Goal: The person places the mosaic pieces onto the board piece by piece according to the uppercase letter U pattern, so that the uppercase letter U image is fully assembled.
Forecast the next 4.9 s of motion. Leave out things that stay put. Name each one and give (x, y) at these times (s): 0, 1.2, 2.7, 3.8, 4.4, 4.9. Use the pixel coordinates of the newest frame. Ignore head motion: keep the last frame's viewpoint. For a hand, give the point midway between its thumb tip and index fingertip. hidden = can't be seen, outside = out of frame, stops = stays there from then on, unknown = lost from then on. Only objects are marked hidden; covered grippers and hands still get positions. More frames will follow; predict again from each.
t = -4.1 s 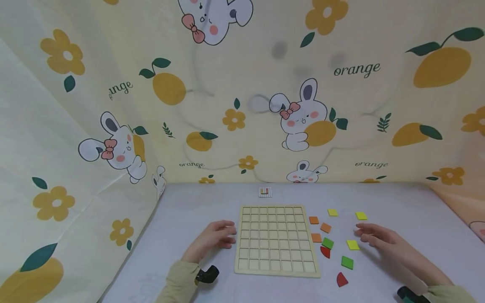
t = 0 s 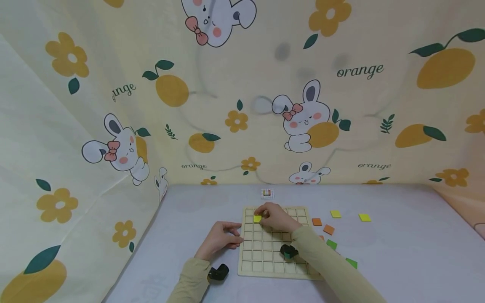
yellow square tile: (258, 219) (268, 220) stops
yellow square tile: (365, 217) hidden (366, 218) (323, 207) (276, 217) (265, 229)
right hand: (262, 218) (333, 212) (369, 220) (325, 208) (281, 216) (270, 228)

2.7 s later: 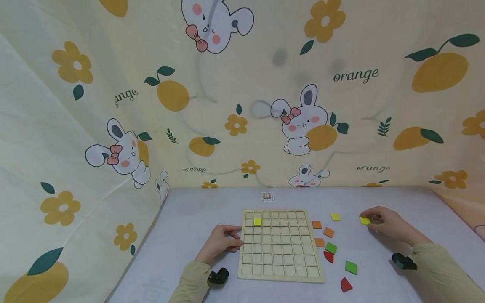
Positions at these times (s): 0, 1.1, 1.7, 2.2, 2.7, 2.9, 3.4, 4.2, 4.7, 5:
yellow square tile: (365, 221) (322, 210) (275, 219) (265, 231) (268, 227) stops
wooden grid board: (278, 243) (278, 243) (278, 243) (282, 243) (288, 239) stops
left hand: (247, 236) (247, 236) (247, 236) (251, 237) (256, 232) stops
right hand: (368, 222) (325, 210) (280, 218) (269, 230) (273, 226) (272, 225) (270, 224) (298, 223) (336, 225) (347, 224)

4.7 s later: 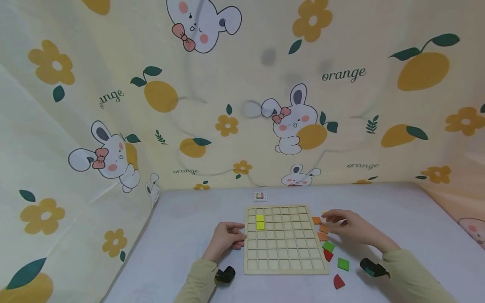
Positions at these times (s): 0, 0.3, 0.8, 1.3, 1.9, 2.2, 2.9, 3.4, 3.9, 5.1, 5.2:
yellow square tile: (327, 214) (327, 214) (327, 214) (328, 214) (327, 213) (314, 208) (269, 229) (260, 235) stops
right hand: (327, 223) (338, 221) (334, 215) (331, 215) (331, 213) (318, 209) (276, 229) (266, 234) (266, 233) (276, 233) (284, 233)

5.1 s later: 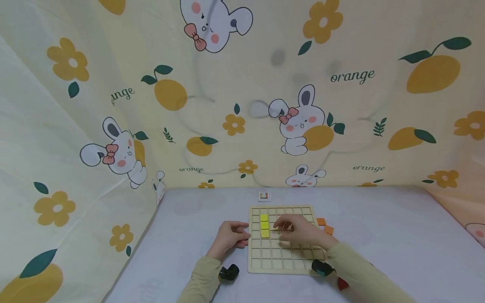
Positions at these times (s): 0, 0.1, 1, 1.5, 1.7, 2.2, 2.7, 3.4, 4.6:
red quarter-circle tile: (332, 256) (332, 256) (332, 256) (332, 257) (332, 257) (333, 258) (333, 259) (334, 260) (284, 243)
right hand: (281, 233) (289, 233) (335, 254) (333, 254) (333, 255) (334, 257) (335, 258) (337, 257) (287, 240)

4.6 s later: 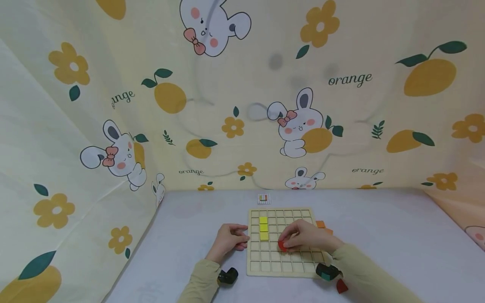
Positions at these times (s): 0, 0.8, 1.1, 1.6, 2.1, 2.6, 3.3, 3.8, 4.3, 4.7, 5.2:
red quarter-circle tile: (283, 246) (267, 244) stops
green square tile: (347, 270) (347, 270) (347, 270) (347, 270) (347, 270) (347, 270) (347, 270) (347, 270) (346, 266) (344, 262) (314, 245)
right hand: (286, 242) (269, 241) (270, 242) (270, 244) (271, 243) (293, 240) (340, 251) (348, 265) (349, 266) (347, 261) (318, 245)

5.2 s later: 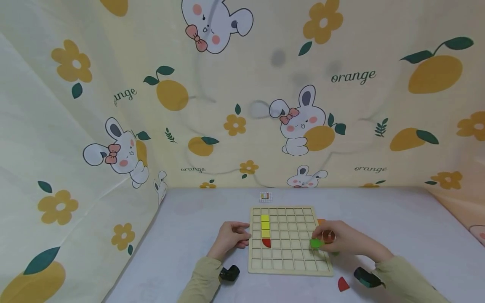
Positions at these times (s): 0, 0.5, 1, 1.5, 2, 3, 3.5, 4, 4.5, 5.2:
green square tile: (316, 243) (284, 240) (277, 243) stops
green square tile: (335, 250) (335, 250) (335, 250) (335, 250) (335, 250) (335, 250) (336, 250) (337, 249) (309, 240) (285, 243)
right hand: (319, 243) (288, 240) (280, 243) (279, 242) (292, 237) (336, 249) (336, 250) (338, 249) (311, 240) (288, 243)

